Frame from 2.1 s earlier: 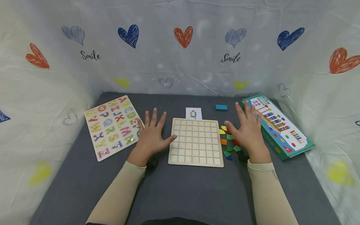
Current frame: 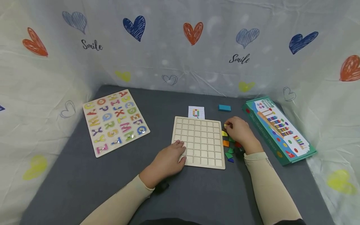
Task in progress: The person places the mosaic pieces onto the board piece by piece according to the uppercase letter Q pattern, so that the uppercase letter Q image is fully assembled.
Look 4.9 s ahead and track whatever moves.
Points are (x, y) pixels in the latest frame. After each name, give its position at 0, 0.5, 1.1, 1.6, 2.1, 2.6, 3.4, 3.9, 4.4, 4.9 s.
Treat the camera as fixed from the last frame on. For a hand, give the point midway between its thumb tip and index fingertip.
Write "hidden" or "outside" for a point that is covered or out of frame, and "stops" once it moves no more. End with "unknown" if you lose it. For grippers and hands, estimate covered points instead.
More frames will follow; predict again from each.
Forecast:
yellow quarter-circle tile: (226, 126) (205, 121) (192, 125) stops
red square tile: hidden hidden hidden hidden hidden hidden (232, 133) (232, 132) (233, 132) (226, 123)
right hand: (224, 126) (203, 119) (191, 123) (190, 125) (189, 126) (193, 122) (230, 133) (230, 134) (231, 134) (226, 123)

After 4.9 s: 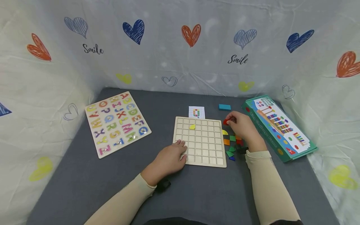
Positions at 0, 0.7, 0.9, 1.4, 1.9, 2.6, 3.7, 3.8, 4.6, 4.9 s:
red square tile: (226, 122) (199, 124) (199, 125) stops
right hand: (226, 121) (199, 122) (198, 123) (198, 124) (198, 125) (198, 124) (222, 132) (222, 133) (225, 131) (225, 128)

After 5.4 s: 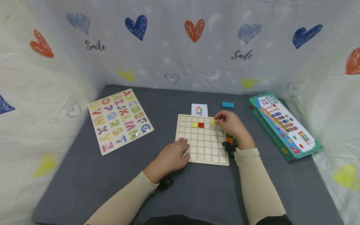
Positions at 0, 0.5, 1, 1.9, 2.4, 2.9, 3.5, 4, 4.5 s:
yellow quarter-circle tile: (214, 122) (207, 124) stops
right hand: (214, 120) (207, 122) (207, 124) (207, 124) (212, 123) (235, 130) (235, 137) (235, 137) (238, 135)

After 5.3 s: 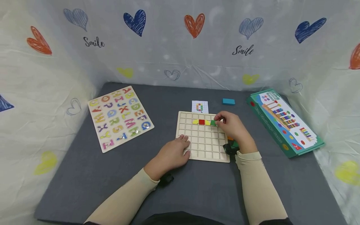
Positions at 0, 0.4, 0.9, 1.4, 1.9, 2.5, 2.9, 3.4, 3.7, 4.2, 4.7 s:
green square tile: (213, 123) (210, 124) (208, 128) stops
green square tile: (244, 144) (244, 144) (244, 144) (244, 144) (244, 144) (244, 144) (244, 144) (243, 143) (243, 143) (242, 143) (226, 132)
right hand: (215, 121) (210, 122) (209, 126) (208, 127) (208, 128) (230, 124) (243, 139) (244, 146) (244, 146) (244, 144) (227, 131)

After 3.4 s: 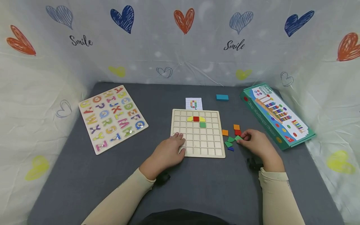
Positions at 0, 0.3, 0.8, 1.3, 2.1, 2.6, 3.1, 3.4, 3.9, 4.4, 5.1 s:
green square tile: (238, 138) (238, 138) (237, 138) (221, 128) (205, 130) stops
right hand: (239, 140) (238, 141) (238, 139) (221, 127) (204, 128) (203, 129) (203, 130) (203, 131) (215, 124) (236, 126) (237, 127)

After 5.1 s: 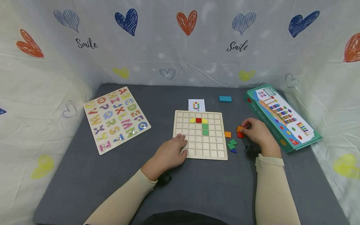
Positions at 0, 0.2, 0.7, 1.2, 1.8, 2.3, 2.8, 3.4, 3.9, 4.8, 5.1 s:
orange square tile: (240, 129) (240, 128) (221, 121) (194, 121) (192, 125) stops
orange square tile: (228, 134) (228, 134) (228, 134) (228, 134) (228, 134) (228, 134) (228, 134) (227, 134) (228, 133) (225, 130) (215, 126)
right hand: (240, 129) (240, 127) (221, 119) (195, 119) (192, 124) (192, 125) (198, 122) (226, 133) (225, 134) (225, 128) (215, 123)

